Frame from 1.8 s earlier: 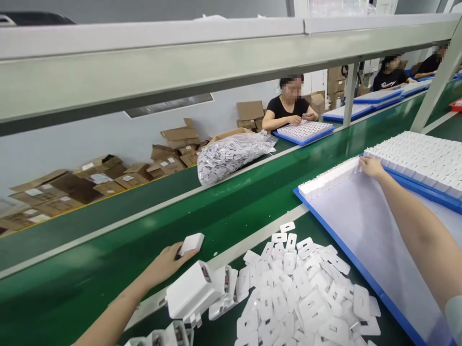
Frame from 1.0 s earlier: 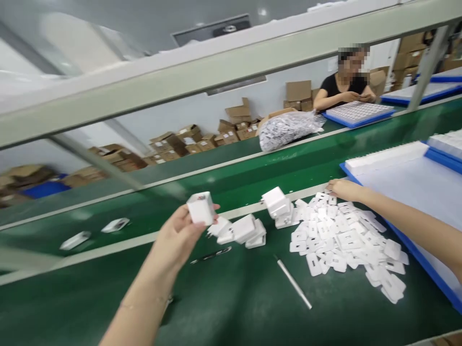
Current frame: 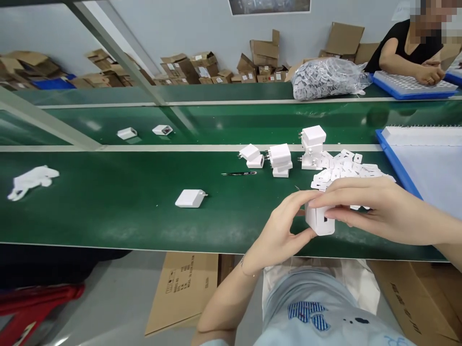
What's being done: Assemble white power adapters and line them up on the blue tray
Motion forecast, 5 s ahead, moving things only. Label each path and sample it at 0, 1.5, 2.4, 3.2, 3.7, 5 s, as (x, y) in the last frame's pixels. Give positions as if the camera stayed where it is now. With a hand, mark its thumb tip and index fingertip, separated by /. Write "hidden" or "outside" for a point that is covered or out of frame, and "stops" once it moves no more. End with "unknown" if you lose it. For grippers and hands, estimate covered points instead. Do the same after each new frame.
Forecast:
white power adapter: (318, 217) (344, 197) (398, 142) (396, 138) hidden hidden
white power adapter: (313, 136) (313, 136) (313, 136) (315, 137) (305, 173) (328, 209)
white slotted adapter cover: hidden hidden hidden (355, 157) (359, 156) (336, 210)
left hand: (318, 226)/(326, 194) (357, 216)/(339, 179) (292, 191)/(292, 195) (317, 141)/(313, 135) (316, 190)/(302, 158) (332, 221)/(330, 200)
right hand: (328, 215)/(298, 211) (355, 212)/(334, 208) (392, 137)/(395, 137) (359, 161)/(349, 151) (356, 148)/(361, 151) (335, 214)/(309, 180)

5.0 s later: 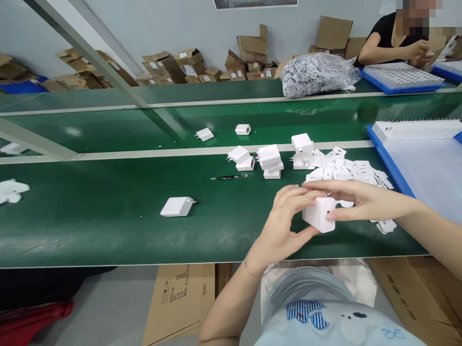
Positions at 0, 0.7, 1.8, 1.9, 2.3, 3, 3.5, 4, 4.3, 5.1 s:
white power adapter: (318, 213) (322, 193) (397, 141) (387, 139) (385, 128) hidden hidden hidden hidden hidden
white power adapter: (243, 129) (243, 129) (243, 129) (243, 129) (254, 125) (274, 117) (290, 196) (301, 185) (309, 189) (323, 193)
white slotted adapter cover: hidden hidden hidden hidden hidden (345, 142) (299, 198) (316, 194) (319, 197) (326, 199)
left hand: (323, 225)/(320, 204) (328, 212)/(313, 179) (260, 115)/(261, 125) (267, 108)/(265, 117) unknown
right hand: (325, 218)/(298, 183) (338, 207)/(310, 190) (400, 135)/(404, 133) (392, 138)/(396, 135) (384, 130)/(380, 127) (342, 139)/(344, 140) (301, 198)/(286, 196) (310, 195)/(296, 163) (322, 192)/(303, 166) (334, 187)/(314, 191)

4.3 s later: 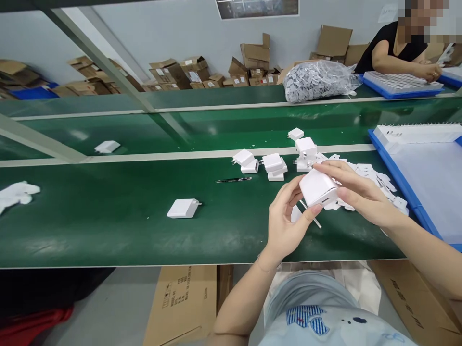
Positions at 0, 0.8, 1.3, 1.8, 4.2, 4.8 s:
white power adapter: (318, 188) (326, 190) (319, 179) (272, 165) (394, 152) hidden
white power adapter: (295, 134) (295, 134) (295, 134) (328, 134) (304, 137) (304, 137)
white power adapter: (296, 213) (296, 213) (296, 213) (296, 213) (291, 213) (307, 196)
white slotted adapter cover: (326, 198) (333, 199) (318, 180) (270, 166) hidden hidden
left hand: (322, 203)/(310, 176) (334, 203)/(325, 178) (327, 191)/(320, 171) (268, 159)/(276, 156) (295, 213)/(287, 207) (310, 209)/(302, 185)
right hand: (329, 192)/(310, 168) (340, 188)/(321, 192) (326, 157)/(312, 157) (340, 136)/(327, 131) (405, 141)/(399, 149) (349, 171)/(345, 166)

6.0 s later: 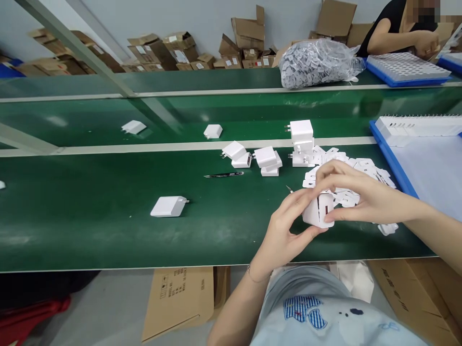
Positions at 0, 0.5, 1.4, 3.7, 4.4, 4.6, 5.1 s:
white power adapter: (318, 210) (324, 190) (324, 183) (392, 131) hidden hidden hidden
white power adapter: (213, 131) (213, 131) (213, 131) hidden (256, 207) (257, 253) (334, 268)
white slotted adapter cover: (326, 210) (332, 198) (332, 196) hidden hidden hidden hidden
white slotted adapter cover: hidden hidden hidden hidden (340, 159) (348, 159) (338, 233)
left hand: (328, 227)/(327, 192) (329, 220)/(308, 177) (329, 205)/(313, 167) unknown
right hand: (324, 218)/(306, 198) (322, 206)/(311, 173) (337, 193)/(324, 193) (387, 136)/(380, 135) (339, 163)/(337, 161) (347, 160)/(343, 160) (342, 230)/(324, 219)

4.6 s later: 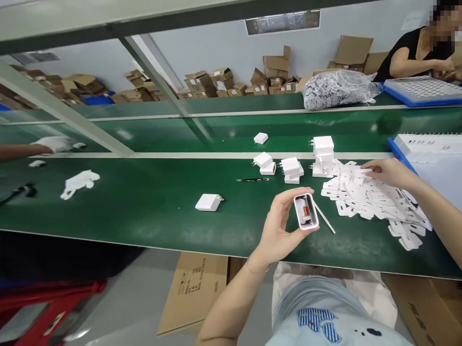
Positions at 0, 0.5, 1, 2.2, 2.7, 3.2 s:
white power adapter: (306, 211) (356, 225) (362, 222) (385, 190) outside (436, 151)
white power adapter: (261, 138) (261, 138) (261, 138) (261, 138) (261, 138) (311, 140)
white slotted adapter cover: (366, 171) (358, 220) (357, 227) (353, 208) hidden hidden
left hand: (319, 228)/(306, 191) (354, 248)/(341, 196) (354, 240)/(349, 203) (361, 207)/(363, 193) (298, 102)/(293, 112) (319, 143)/(320, 136)
right hand: (365, 171)/(361, 171) (361, 218)/(346, 209) (352, 227)/(332, 191) (373, 217)/(359, 186) outside (444, 151)/(435, 152)

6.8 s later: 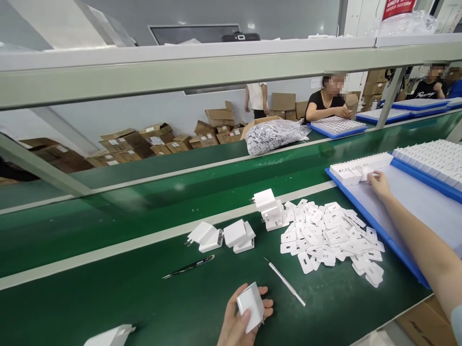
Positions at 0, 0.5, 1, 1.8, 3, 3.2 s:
white power adapter: hidden hidden (252, 304) (275, 311) (296, 342) outside
white slotted adapter cover: hidden hidden hidden (332, 204) (296, 345) outside
right hand: (366, 173)/(370, 168) (363, 184)/(369, 173) unknown

